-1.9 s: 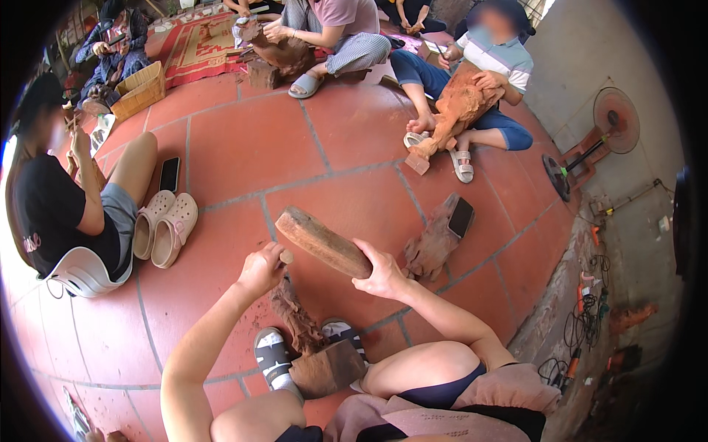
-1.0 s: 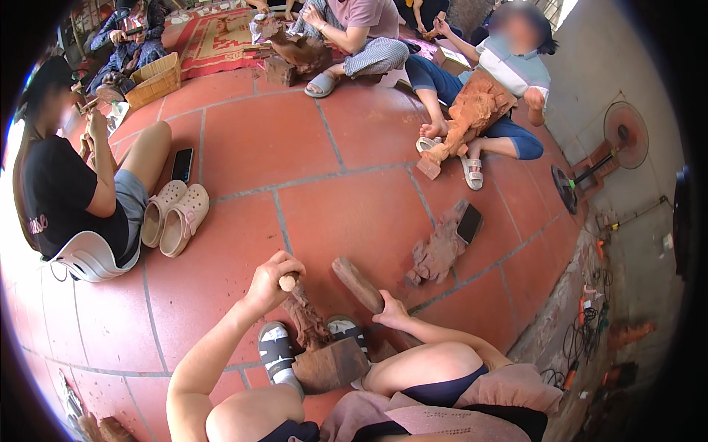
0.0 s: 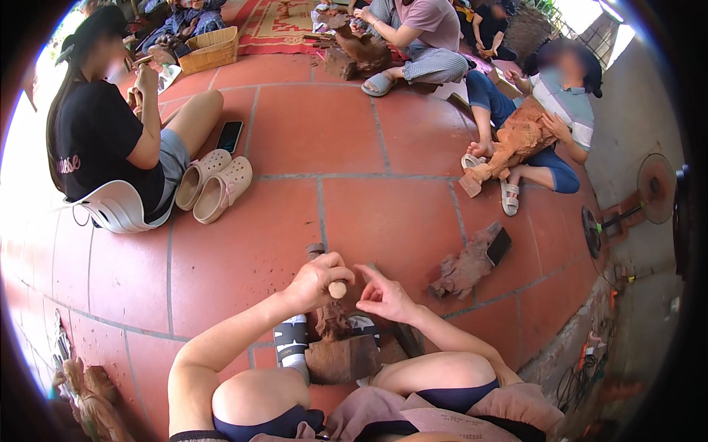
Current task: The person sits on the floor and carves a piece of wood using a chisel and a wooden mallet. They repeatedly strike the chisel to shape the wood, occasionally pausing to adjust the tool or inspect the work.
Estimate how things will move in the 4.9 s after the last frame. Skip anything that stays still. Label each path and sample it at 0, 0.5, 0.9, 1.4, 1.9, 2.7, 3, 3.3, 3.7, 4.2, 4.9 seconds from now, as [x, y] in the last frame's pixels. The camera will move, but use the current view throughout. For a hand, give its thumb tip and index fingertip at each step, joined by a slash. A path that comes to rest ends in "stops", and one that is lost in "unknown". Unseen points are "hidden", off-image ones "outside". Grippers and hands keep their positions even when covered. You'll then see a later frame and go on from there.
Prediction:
dark-handled chisel: [335, 290] [370, 311] [368, 314] [335, 355] [344, 330] [423, 289] [413, 287] [366, 306] [336, 302] [339, 356] [390, 406]
left hand: [341, 289]/[348, 281] [360, 314]/[367, 301] [390, 298]/[381, 308] unknown
right hand: [361, 304]/[358, 269] [352, 317]/[351, 304] [341, 319]/[349, 311] [318, 356]/[330, 338] [348, 320]/[339, 315] [392, 303]/[400, 284] [385, 305]/[391, 291] [335, 332]/[348, 315] [301, 330]/[326, 325] [327, 361]/[329, 351] [384, 396]/[375, 390]

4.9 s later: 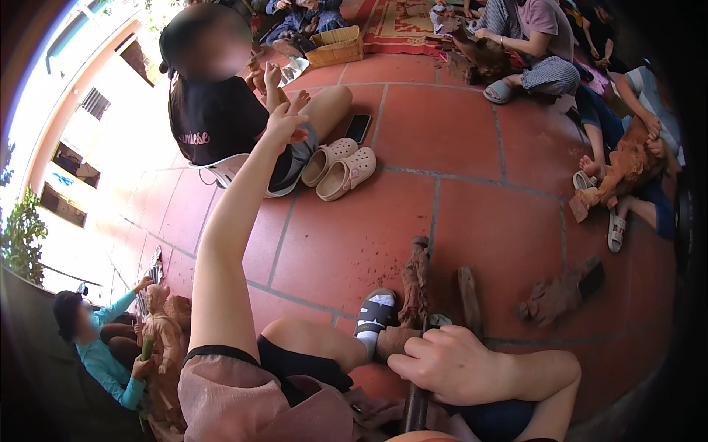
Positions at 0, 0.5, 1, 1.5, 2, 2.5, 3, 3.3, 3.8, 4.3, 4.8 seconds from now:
dark-handled chisel: [419, 389] [427, 376] [424, 381] [420, 376] [431, 273] [502, 271] [516, 275] stops
left hand: [307, 117]/[290, 104] [289, 116]/[268, 106] [322, 95]/[311, 86] [340, 109]/[324, 94] [427, 258]/[434, 256] [326, 145]/[321, 140] [315, 151]/[313, 149] [315, 152]/[313, 150] [320, 135]/[308, 129] [314, 109]/[301, 105] [316, 116]/[303, 113]
right hand: [420, 379]/[414, 367] [435, 358]/[414, 346] [431, 360]/[406, 346] [417, 364]/[410, 345] [423, 290]/[428, 285] [497, 284]/[500, 283] [509, 285]/[515, 285] [505, 287]/[511, 279] [511, 294]/[517, 277] stops

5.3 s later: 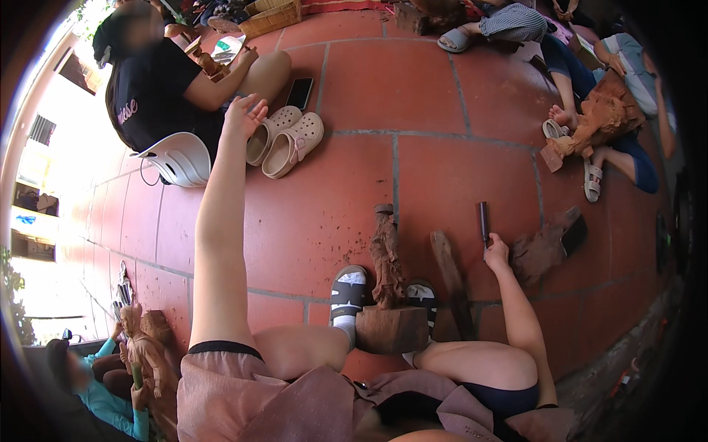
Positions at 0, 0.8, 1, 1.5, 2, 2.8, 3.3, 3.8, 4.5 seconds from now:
left hand: [252, 96]/[237, 98] [252, 99]/[243, 96] [261, 98]/[253, 97] [265, 106]/[251, 107] [261, 110]/[247, 111] [264, 107]/[253, 107] [272, 89]/[272, 85] unknown
right hand: [488, 248]/[489, 235] [563, 439]/outside unknown

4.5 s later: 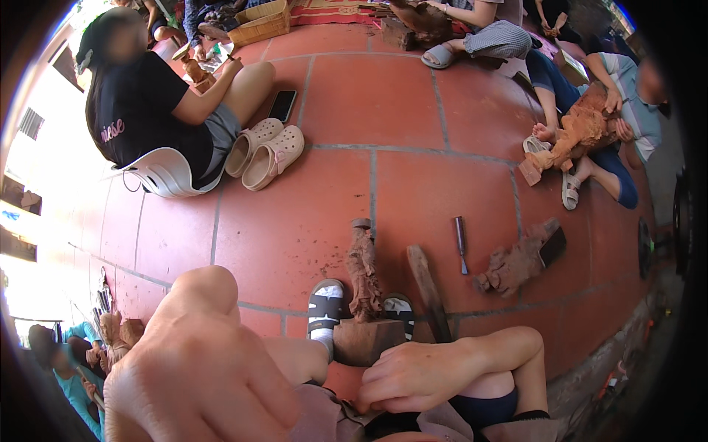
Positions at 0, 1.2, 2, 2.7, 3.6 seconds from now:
left hand: outside/[176, 417] [296, 111]/[318, 75] [360, 80]/[346, 58] [391, 55]/[365, 26] [392, 63]/[373, 32]
right hand: [381, 409]/[371, 405] [379, 402]/[371, 399] [359, 361]/[371, 350] [392, 352]/[390, 337] [379, 354]/[373, 337]

